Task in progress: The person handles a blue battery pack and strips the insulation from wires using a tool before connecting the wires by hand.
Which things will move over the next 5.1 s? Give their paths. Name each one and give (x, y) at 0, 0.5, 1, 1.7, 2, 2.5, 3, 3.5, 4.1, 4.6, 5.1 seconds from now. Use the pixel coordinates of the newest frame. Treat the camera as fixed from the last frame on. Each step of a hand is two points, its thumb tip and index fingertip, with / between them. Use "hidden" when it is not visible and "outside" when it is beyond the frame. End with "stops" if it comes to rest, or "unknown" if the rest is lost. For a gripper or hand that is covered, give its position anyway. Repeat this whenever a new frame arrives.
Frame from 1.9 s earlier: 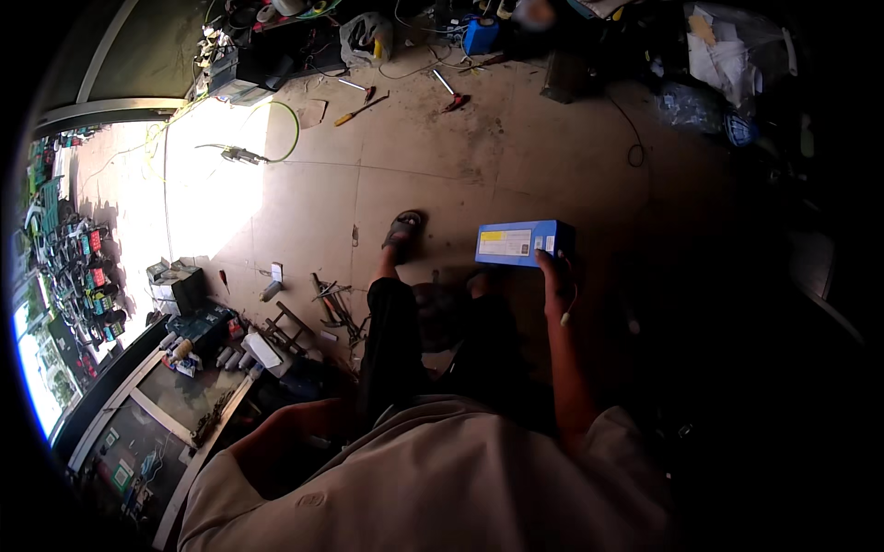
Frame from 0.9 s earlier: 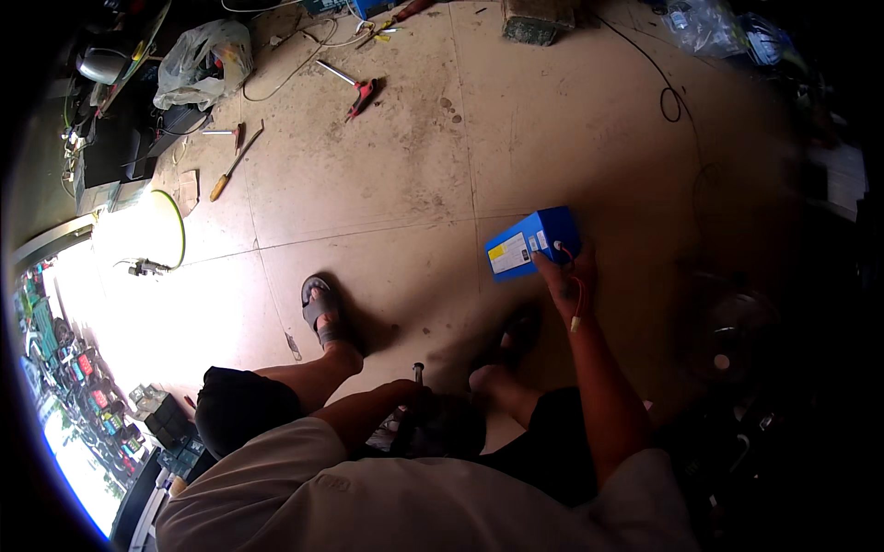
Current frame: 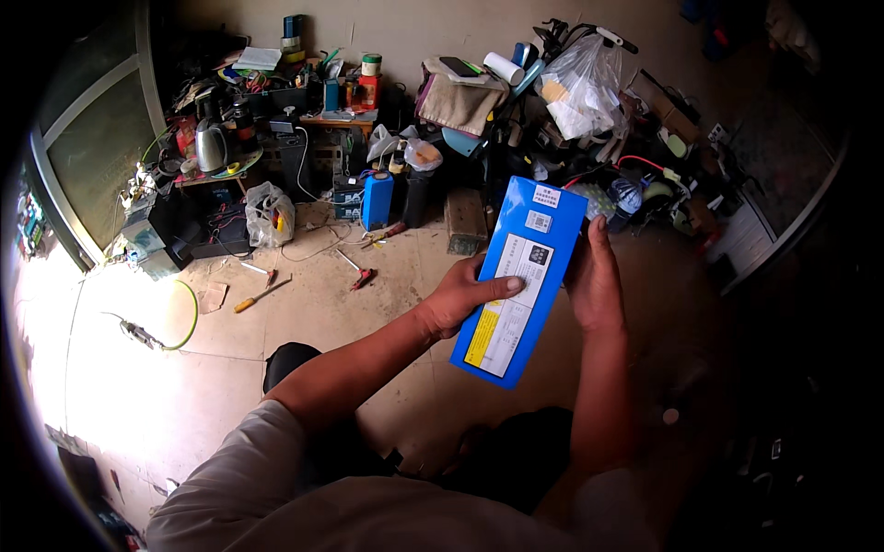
blue battery pack with wire leads: (519, 280) (459, 270) (466, 286) (475, 308) (483, 313) (487, 315) (486, 316) (481, 318) (475, 316) (473, 309) (428, 299)
left hand: (518, 289)/(520, 271) (460, 272)/(459, 257) (374, 230)/(432, 225) (407, 258)/(433, 251) (416, 264)/(446, 264) (422, 270)/(444, 272) (422, 271)/(441, 274) (417, 271)/(436, 260) (387, 257)/(441, 259) (391, 259)/(439, 257) (390, 255)/(426, 258)
right hand: (595, 222)/(556, 219) (537, 312)/(484, 296) (548, 321)/(498, 304) (565, 339)/(520, 324) (571, 337)/(531, 328) (571, 340)/(534, 329) (570, 338)/(528, 327) (563, 340)/(524, 328) (559, 337)/(522, 325) (554, 341)/(535, 324) (490, 348)/(505, 310)

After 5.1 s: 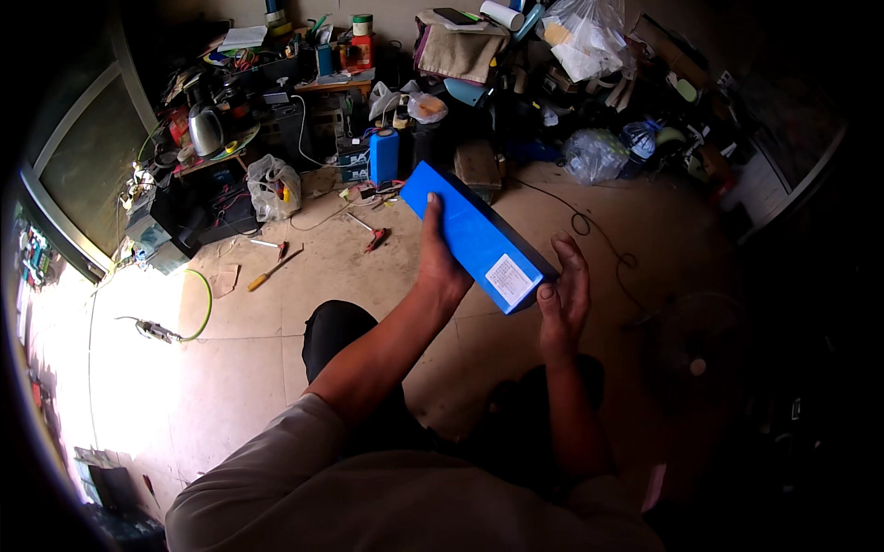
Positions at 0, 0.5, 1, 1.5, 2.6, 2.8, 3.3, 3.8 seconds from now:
blue battery pack with wire leads: (477, 237) (481, 237) (480, 250) (481, 247) (515, 257) (511, 261) (514, 266) (516, 268)
left hand: (430, 195)/(467, 197) (416, 191)/(478, 190) (440, 216)/(480, 210) (440, 195)/(507, 194) (492, 231)/(500, 223) (492, 237)/(499, 230) (500, 244)/(505, 236) (504, 247)/(507, 238)
right hand: (550, 283)/(560, 242) (560, 268)/(523, 254) (504, 324)/(545, 264) (547, 310)/(557, 256) (616, 266)/(580, 254) (613, 267)/(580, 257) (614, 269)/(578, 259) (613, 270)/(573, 263)

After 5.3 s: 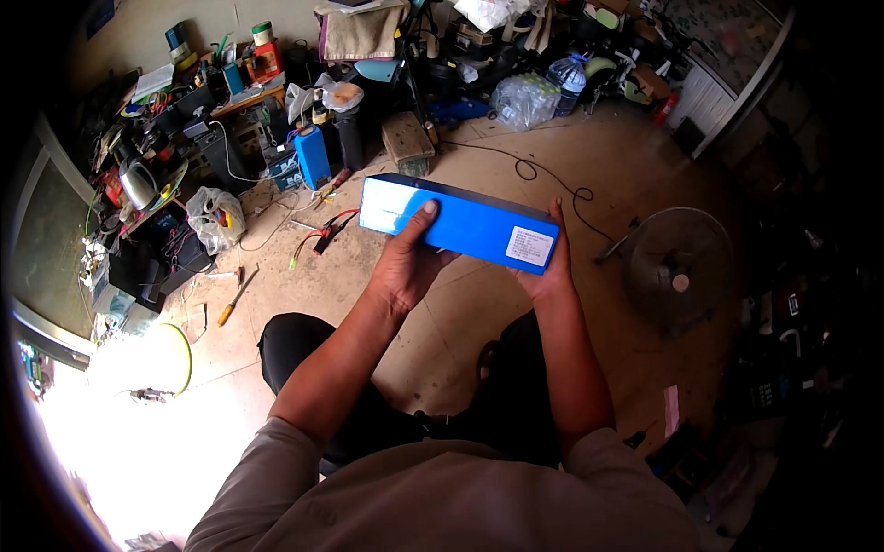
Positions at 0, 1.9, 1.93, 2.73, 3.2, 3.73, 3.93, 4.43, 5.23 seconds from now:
blue battery pack with wire leads: (460, 224) (456, 224) (455, 224) (440, 227) (459, 270) (433, 277) (434, 280) (433, 301) (413, 322)
left hand: (434, 205)/(442, 198) (430, 207)/(438, 200) (429, 207)/(437, 199) (453, 236)/(418, 190) (457, 253)/(456, 220) (445, 258)/(423, 237) (450, 272)/(424, 246) (436, 314)/(420, 276) (411, 343)/(392, 308)
right hand: (562, 199)/(520, 206) (556, 202)/(514, 207) (555, 202)/(513, 207) (471, 233)/(439, 249) (446, 282)/(423, 295) (484, 230)/(451, 229) (467, 252)/(451, 235) (441, 311)/(450, 271) (420, 335)/(426, 303)

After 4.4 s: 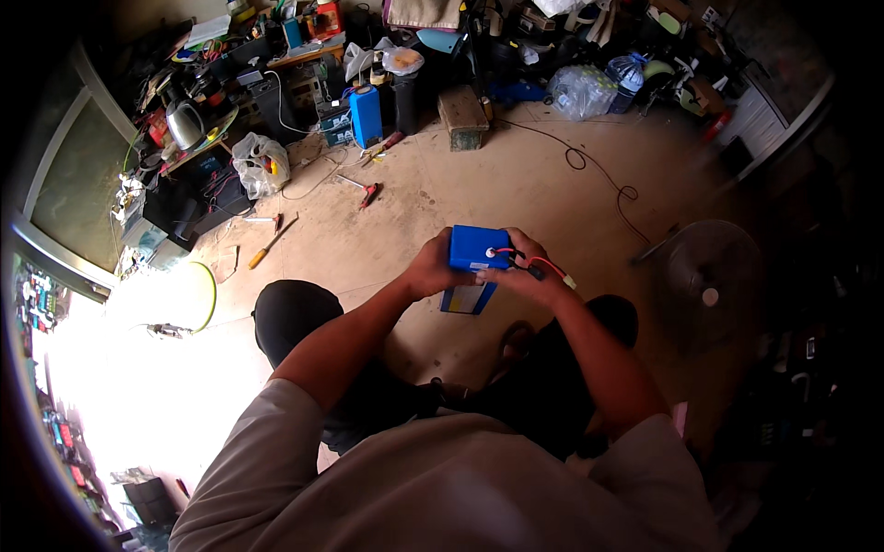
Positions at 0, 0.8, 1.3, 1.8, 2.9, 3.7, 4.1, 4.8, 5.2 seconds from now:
blue battery pack with wire leads: (475, 265) (450, 286) (459, 286) (457, 281) (467, 293) stops
left hand: (476, 279)/(465, 239) (444, 307)/(431, 270) (454, 304)/(441, 263) (475, 295)/(483, 286) (475, 278)/(476, 276) (464, 273)/(463, 274) (462, 272)/(466, 275) (469, 283)/(470, 278) (465, 277)/(464, 275)
right hand: (483, 275)/(496, 239) (455, 300)/(465, 269) (484, 322)/(482, 300) (516, 283)/(511, 277) (492, 284)/(489, 278) (477, 282)/(474, 276) (478, 284)/(474, 281) (485, 276)/(481, 274) (493, 264)/(486, 266)

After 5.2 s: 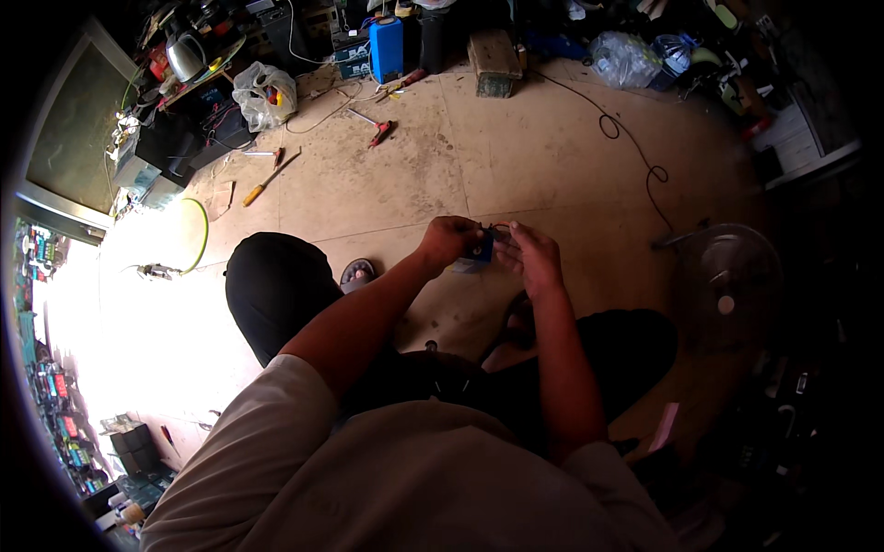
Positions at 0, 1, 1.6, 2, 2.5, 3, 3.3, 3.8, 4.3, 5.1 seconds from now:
right hand: (515, 225)/(506, 226) (548, 212)/(529, 214) (533, 213)/(527, 213) (504, 229)/(499, 229) (508, 228)/(502, 229) (503, 231)/(499, 233) (501, 236)/(499, 236) (497, 245)/(498, 235) (498, 247)/(501, 245) (497, 245)/(500, 244)

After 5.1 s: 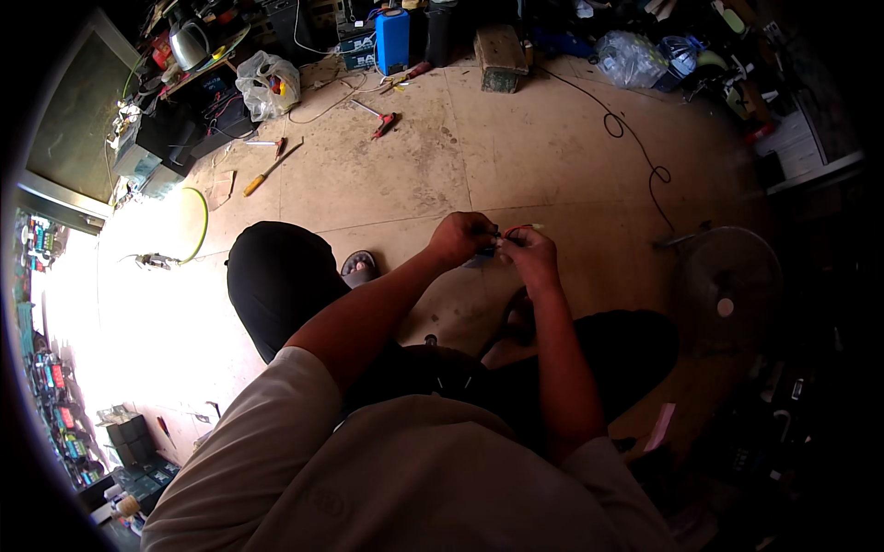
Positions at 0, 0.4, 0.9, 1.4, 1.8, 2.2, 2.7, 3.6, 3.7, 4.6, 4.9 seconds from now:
left hand: (493, 241)/(490, 234) (490, 235)/(491, 231) (489, 239)/(490, 231) (490, 236)/(487, 231) (484, 233)/(485, 229) (486, 233)/(489, 227) (475, 229)/(480, 219) (481, 247)/(480, 235) (479, 246)/(476, 236) (479, 243)/(479, 234) (479, 232)/(479, 229)
right hand: (501, 239)/(504, 238) (502, 238)/(506, 236) (501, 234)/(504, 231) (500, 233)/(500, 237) (491, 252)/(490, 249) (497, 248)/(495, 248) (497, 243)/(496, 250) (495, 252)/(493, 263) (497, 247)/(490, 261) (502, 226)/(497, 239) (499, 219)/(494, 230)

